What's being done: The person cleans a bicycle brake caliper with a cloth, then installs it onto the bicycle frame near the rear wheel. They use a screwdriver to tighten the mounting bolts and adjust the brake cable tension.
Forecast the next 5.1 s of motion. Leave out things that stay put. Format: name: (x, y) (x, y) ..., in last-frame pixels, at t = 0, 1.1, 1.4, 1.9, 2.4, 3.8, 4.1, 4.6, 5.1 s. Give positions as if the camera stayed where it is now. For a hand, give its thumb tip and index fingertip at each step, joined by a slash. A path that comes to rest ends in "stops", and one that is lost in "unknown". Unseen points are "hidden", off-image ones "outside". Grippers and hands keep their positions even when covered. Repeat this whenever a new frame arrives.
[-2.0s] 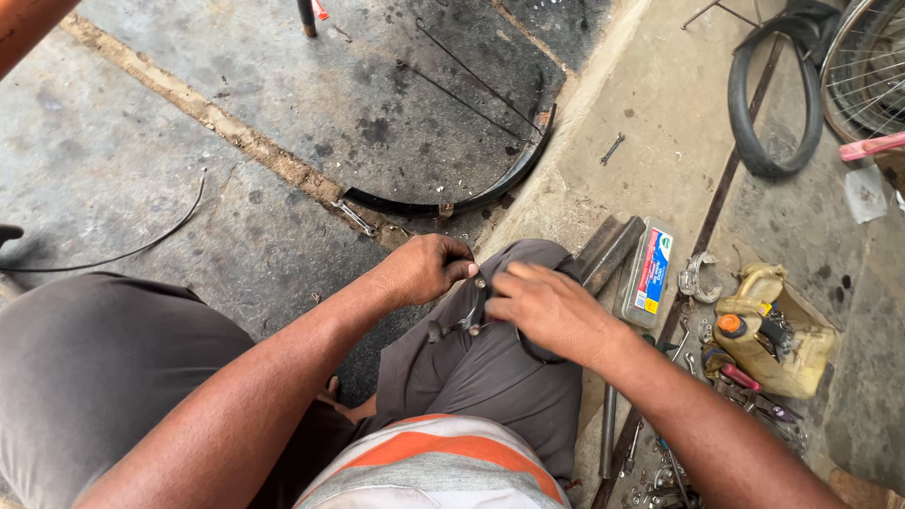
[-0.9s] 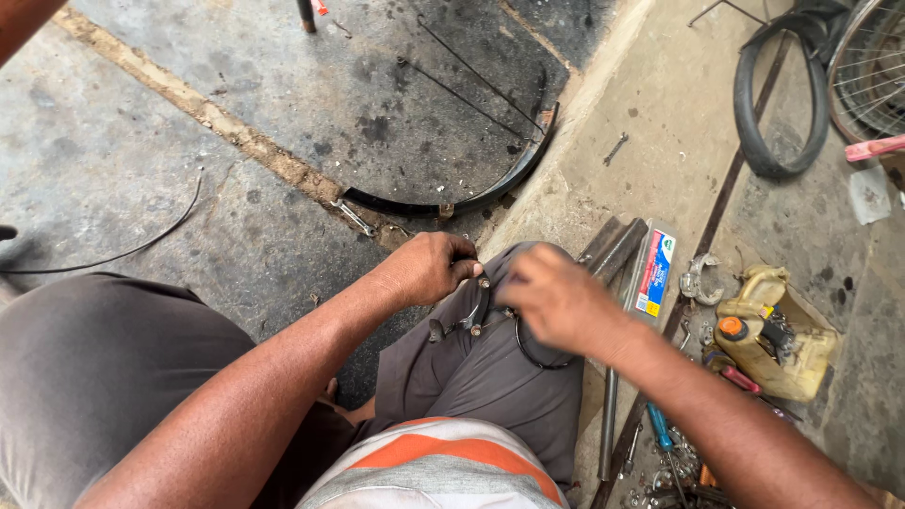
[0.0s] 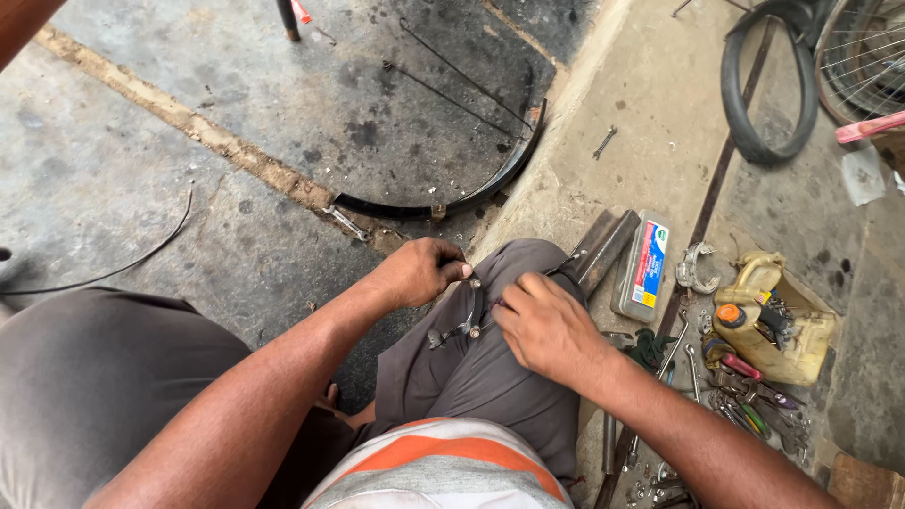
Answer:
black brake caliper with cable: (472, 301) (474, 236) (475, 189) (475, 168) (487, 195) (451, 206) (448, 201) (453, 200) (466, 189)
maroon cloth: hidden hidden hidden (554, 247) (544, 250) hidden (502, 213) (502, 234) (494, 242)
left hand: (468, 268)/(459, 267) (428, 219)/(434, 240) (455, 214)/(455, 202) (451, 224)/(463, 171) (485, 271)/(496, 180) (454, 232)/(474, 223) (441, 218)/(475, 222) (418, 207)/(463, 218) (423, 197)/(462, 204)
right hand: (503, 329)/(504, 318) (518, 289)/(518, 270) (508, 266)/(515, 240) (558, 261)/(564, 247) (551, 261)/(556, 248) (493, 242)/(511, 212) (502, 235)/(517, 220) (515, 261)/(522, 257) (485, 270)/(485, 249)

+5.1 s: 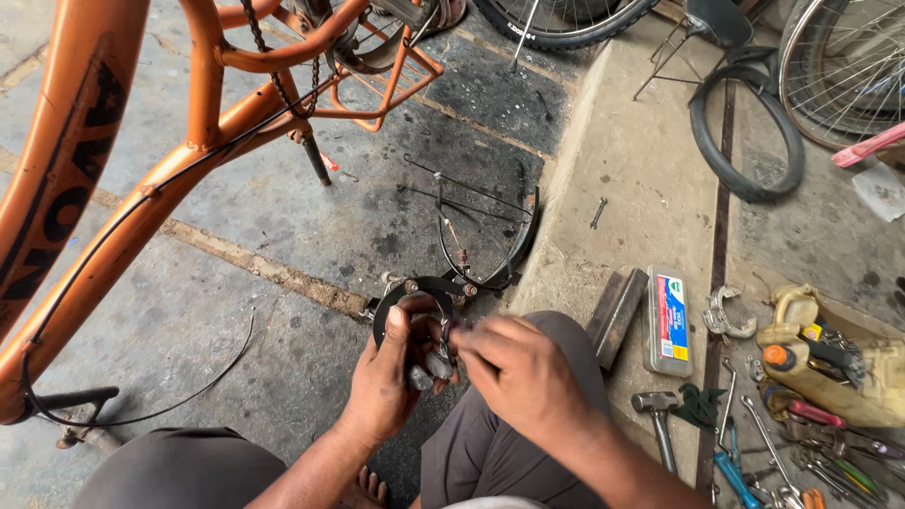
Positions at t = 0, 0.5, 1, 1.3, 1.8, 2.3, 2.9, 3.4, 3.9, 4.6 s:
black brake caliper with cable: (430, 288) (426, 285) (432, 296) (427, 287) (433, 313) (448, 323) (447, 330) (445, 335) (438, 335) (423, 315)
maroon cloth: (462, 327) (466, 318) (457, 310) (463, 325) (457, 348) (462, 362) (455, 361) (466, 344) (476, 328) (441, 344)
left hand: (391, 306)/(435, 300) (387, 308)/(432, 299) (413, 317)/(444, 307) (411, 317)/(438, 304) (429, 337)/(442, 319) (436, 356)/(446, 312) (440, 359)/(437, 315) (436, 364)/(431, 332) (436, 350)/(446, 333) (414, 332)/(413, 284)
right hand: (460, 352)/(456, 335) (474, 337)/(472, 320) (467, 347)/(465, 319) (475, 353)/(466, 331) (481, 360)/(468, 338) (478, 388)/(458, 366) (483, 397)/(460, 371) (481, 353)/(451, 327) (478, 344)/(473, 312) (437, 323)/(438, 339)

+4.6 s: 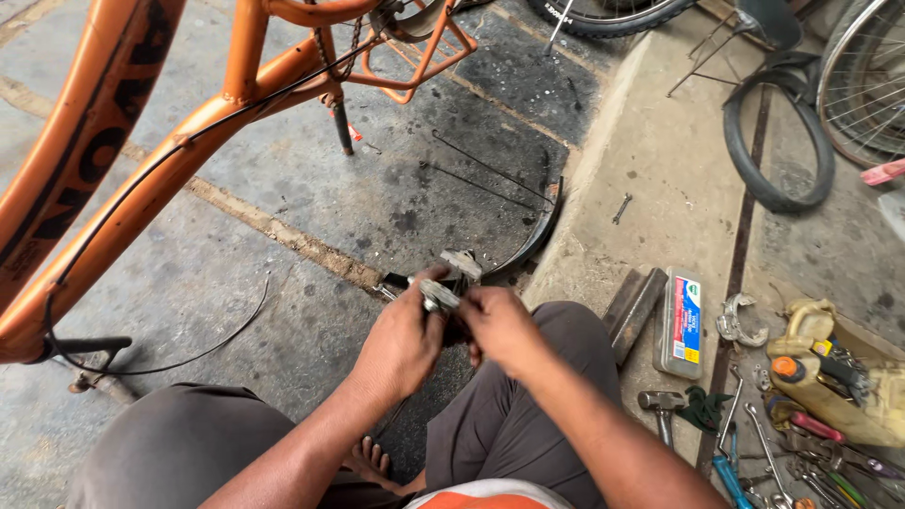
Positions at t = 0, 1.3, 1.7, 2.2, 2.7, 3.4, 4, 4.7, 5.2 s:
black brake caliper with cable: (447, 294) (443, 294) (449, 295) (444, 303) (460, 324) (453, 321) (464, 326) (450, 330) (443, 304)
maroon cloth: (460, 325) (462, 316) (478, 298) (507, 264) (483, 298) (478, 298) (495, 310) (475, 307) (480, 357)
left hand: (439, 309)/(442, 262) (436, 312)/(413, 290) (444, 313)/(419, 301) (430, 328)/(417, 300) (437, 343)/(436, 334) (438, 340)/(424, 321) (444, 350)/(445, 331) (447, 348)/(436, 313) (441, 328)/(424, 286)
right hand: (459, 304)/(457, 320) (467, 293)/(466, 289) (461, 301)/(468, 279) (504, 273)/(496, 255) (479, 306)/(476, 295) (473, 305)/(470, 288) (486, 311)/(484, 303) (476, 338)/(472, 305) (477, 359)/(474, 340)

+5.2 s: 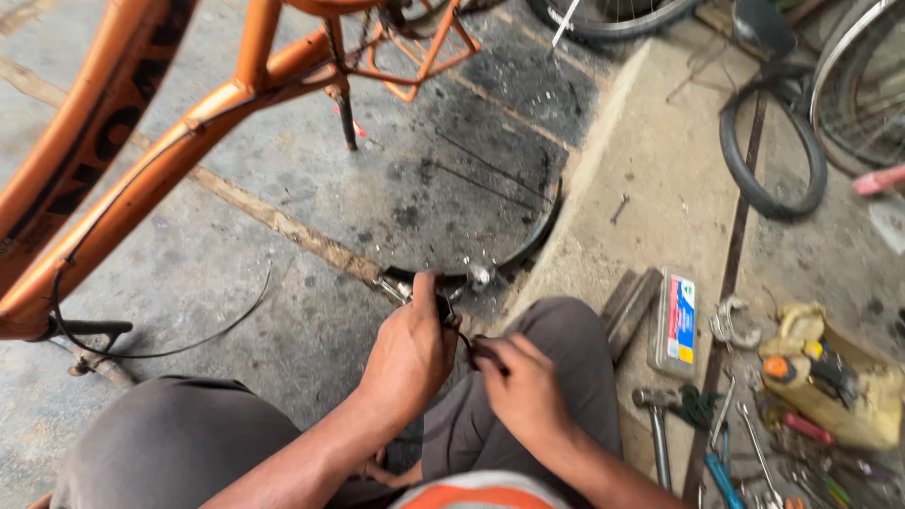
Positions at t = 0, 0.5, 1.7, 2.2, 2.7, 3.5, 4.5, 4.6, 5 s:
black brake caliper with cable: (448, 300) (468, 312) (449, 294) (440, 295) (445, 295) (454, 292) (432, 366) (430, 371) (424, 352)
maroon cloth: (484, 353) hidden (477, 335) (512, 321) (483, 331) (476, 337) (426, 328) (434, 337) (448, 303)
left hand: (446, 323)/(430, 282) (456, 325)/(468, 268) (434, 287)/(437, 289) (401, 265)/(409, 295) (419, 273)/(422, 290) (440, 283)/(430, 289) (414, 265)/(445, 315) (412, 265)/(448, 312) (422, 265)/(444, 329)
right hand: (480, 355)/(477, 336) (492, 326)/(494, 323) (479, 339)/(475, 321) (512, 322)/(510, 298) (491, 346)/(488, 328) (483, 334)/(477, 315) (450, 352)/(438, 316) (446, 372)/(435, 326) (457, 346)/(444, 312)

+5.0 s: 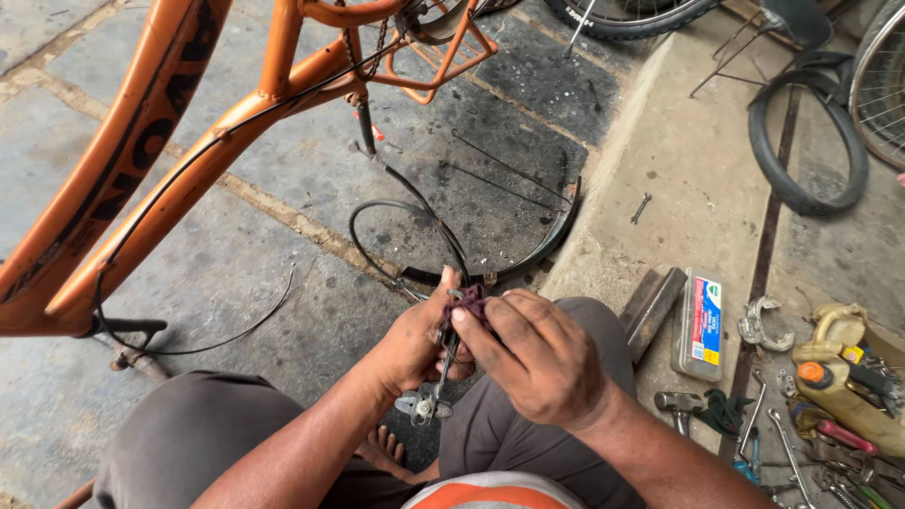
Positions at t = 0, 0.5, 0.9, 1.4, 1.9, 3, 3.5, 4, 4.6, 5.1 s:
black brake caliper with cable: (444, 351) (450, 345) (468, 342) (458, 329) (443, 326) (444, 317) (440, 313) (440, 307) (417, 333) (426, 353)
maroon cloth: (467, 303) (481, 352) (519, 260) (508, 316) (487, 307) (461, 336) (475, 377) (465, 382) (441, 353) (450, 342)
left hand: (443, 266)/(464, 330) (444, 276)/(479, 324) (455, 285)/(490, 346) (445, 272)/(473, 330) (428, 264)/(468, 311) (429, 259)/(457, 296) (404, 254)/(426, 284) (407, 246)/(423, 275) (426, 270)/(465, 275) (444, 295)/(473, 248)
right hand: (475, 345)/(462, 311) (479, 367)/(465, 343) (533, 275)/(527, 245) (526, 329)/(511, 293) (504, 330)/(495, 295) (464, 372)/(453, 330) (481, 396)/(471, 362) (467, 410)/(455, 380) (443, 393)/(425, 344) (450, 372)/(451, 329)

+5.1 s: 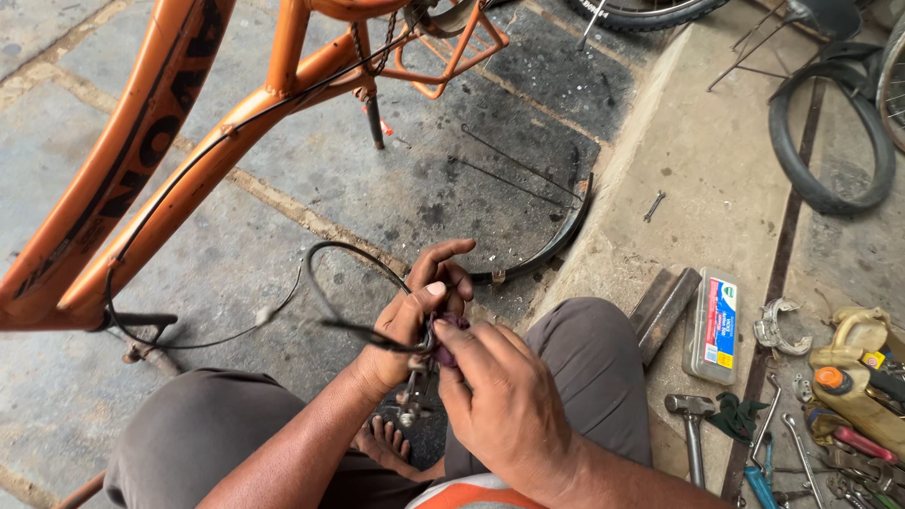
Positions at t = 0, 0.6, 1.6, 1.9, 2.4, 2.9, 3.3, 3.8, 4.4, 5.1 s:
black brake caliper with cable: (423, 351) (435, 355) (395, 314) (400, 311) (414, 310) (433, 317) (430, 315) (472, 311) (479, 313) (493, 292)
maroon cloth: (447, 339) (453, 351) (437, 346) (418, 383) (410, 358) (478, 374) (462, 359) (551, 284) (557, 303) (530, 287)
left hand: (438, 292)/(468, 244) (434, 293)/(483, 259) (358, 263)/(397, 295) (367, 256)/(395, 289) (367, 250)/(392, 285) (410, 258)/(420, 294) (391, 255)/(395, 286) (499, 329)/(471, 305) (464, 312)/(456, 312) (469, 331)/(482, 299)
right hand: (447, 370)/(447, 326) (454, 389)/(443, 344) (448, 374)/(445, 338) (410, 422)/(416, 402) (425, 368)/(410, 324) (477, 393)/(445, 377) (470, 374)/(478, 331) (516, 278)/(527, 269) (533, 315)/(522, 299) (535, 302)/(543, 279)

